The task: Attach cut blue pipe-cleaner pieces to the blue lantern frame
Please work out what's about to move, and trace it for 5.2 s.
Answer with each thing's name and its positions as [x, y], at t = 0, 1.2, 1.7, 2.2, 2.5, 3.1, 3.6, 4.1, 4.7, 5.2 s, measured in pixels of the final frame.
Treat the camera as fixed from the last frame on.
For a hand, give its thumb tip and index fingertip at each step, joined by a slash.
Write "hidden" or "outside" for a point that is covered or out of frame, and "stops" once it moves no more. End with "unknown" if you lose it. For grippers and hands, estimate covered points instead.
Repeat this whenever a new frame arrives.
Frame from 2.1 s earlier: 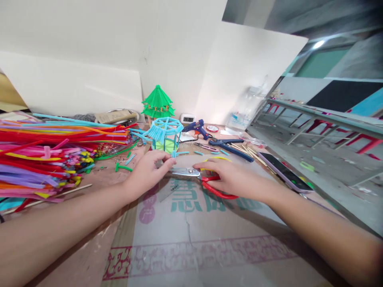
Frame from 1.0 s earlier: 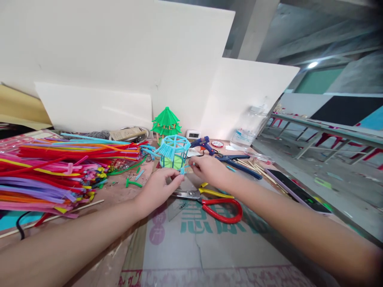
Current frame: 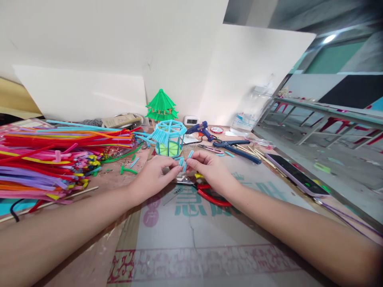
right hand: [185, 160]/[189, 162] [181, 167]/[182, 168] [181, 168]/[186, 170] [182, 164]/[185, 169] [181, 165]/[185, 169] [182, 166]/[186, 171] [182, 164]/[184, 168] stops

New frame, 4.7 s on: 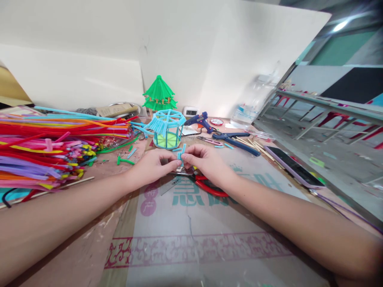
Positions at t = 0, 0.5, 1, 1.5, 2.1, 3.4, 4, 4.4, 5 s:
scissors with red and yellow handles: [196, 176] [196, 176] [196, 176] [196, 176] [196, 176] [196, 176] [197, 173] [194, 169] [209, 153]
right hand: [180, 157]/[183, 157] [180, 156]/[183, 156] [179, 157]/[183, 158] [177, 161]/[182, 161] [178, 159]/[184, 162] [178, 160]/[182, 163] [216, 179]/[196, 167] [207, 177]/[194, 167] [205, 155]/[203, 154]

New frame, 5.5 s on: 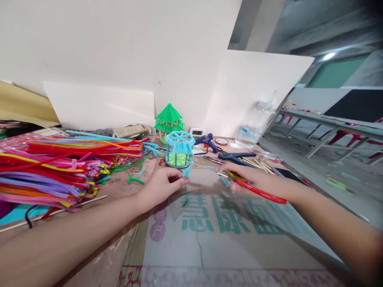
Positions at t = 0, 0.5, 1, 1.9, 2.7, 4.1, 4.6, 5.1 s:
scissors with red and yellow handles: [230, 176] [232, 182] [229, 185] [225, 186] [215, 194] stops
short blue pipe-cleaner piece: [190, 167] [191, 169] [193, 171] [190, 167] [192, 169] [194, 171] [203, 165] hidden
left hand: [189, 180]/[177, 188] [190, 182]/[180, 190] [190, 186]/[183, 193] [190, 180]/[178, 190] [191, 184]/[186, 191] [190, 183]/[189, 189] [189, 180]/[189, 183] [189, 180]/[187, 181]
right hand: [231, 189]/[219, 175] [235, 194]/[222, 182] [231, 198]/[221, 189] [227, 197]/[218, 183] [186, 177]/[190, 182] [188, 180]/[191, 183] [203, 167]/[207, 174] [209, 167]/[205, 167]

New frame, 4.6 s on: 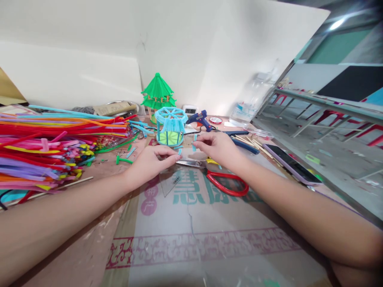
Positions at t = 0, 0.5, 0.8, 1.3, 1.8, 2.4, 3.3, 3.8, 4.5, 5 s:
right hand: [195, 143]/[199, 150] [201, 144]/[197, 145] [189, 151]/[189, 153] [190, 158]/[189, 160] [190, 152]/[189, 155] [179, 155]/[180, 159] [178, 162]/[179, 167] [178, 158]/[179, 163] [177, 159]/[179, 166] [180, 153]/[182, 157]

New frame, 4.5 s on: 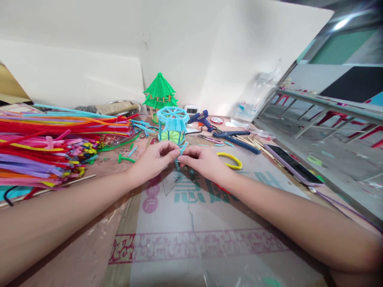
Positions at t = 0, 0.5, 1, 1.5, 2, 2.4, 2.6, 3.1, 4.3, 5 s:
scissors with red and yellow handles: [224, 159] [224, 159] [224, 159] [224, 159] [224, 159] [224, 159] [224, 159] [224, 159] [224, 159] [208, 164]
small bunch of cut blue pipe-cleaner pieces: [183, 150] [183, 148] [182, 150] [184, 153] [184, 156] [183, 157] [183, 157] [184, 156] [182, 150] [176, 142]
left hand: [181, 151]/[179, 156] [183, 154]/[182, 159] [181, 156]/[181, 162] [183, 160]/[182, 165] [184, 162]/[184, 163] [183, 162]/[183, 165] [183, 161]/[183, 164] [183, 154]/[180, 165] [182, 156]/[180, 163] [179, 149]/[175, 159]
right hand: [178, 158]/[181, 165] [181, 152]/[184, 156] [183, 148]/[185, 157] [181, 152]/[184, 156] [183, 151]/[186, 156] [182, 152]/[183, 158] [182, 153]/[185, 158] [182, 151]/[188, 157] [191, 156]/[186, 148] [223, 173]/[205, 160]

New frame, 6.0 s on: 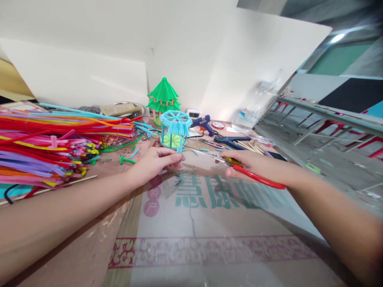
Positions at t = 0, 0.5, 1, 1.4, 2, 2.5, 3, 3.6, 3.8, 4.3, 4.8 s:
scissors with red and yellow handles: [229, 163] [214, 167] [226, 162] [226, 162] [226, 162] [226, 162] [225, 164] [223, 166] [235, 158] [226, 161] [222, 167]
left hand: [184, 156]/[184, 162] [185, 158]/[183, 165] [182, 161]/[182, 166] [173, 154]/[179, 151] [182, 162]/[181, 170] [183, 161]/[179, 170] [183, 162]/[181, 170] [183, 158]/[181, 166] [181, 154]/[179, 163] [181, 156]/[180, 164] [184, 160]/[183, 167]
right hand: [227, 173]/[215, 161] [214, 167]/[207, 158] [182, 157]/[183, 161] [180, 162]/[184, 165] [182, 157]/[187, 161] [188, 151]/[185, 153] unknown

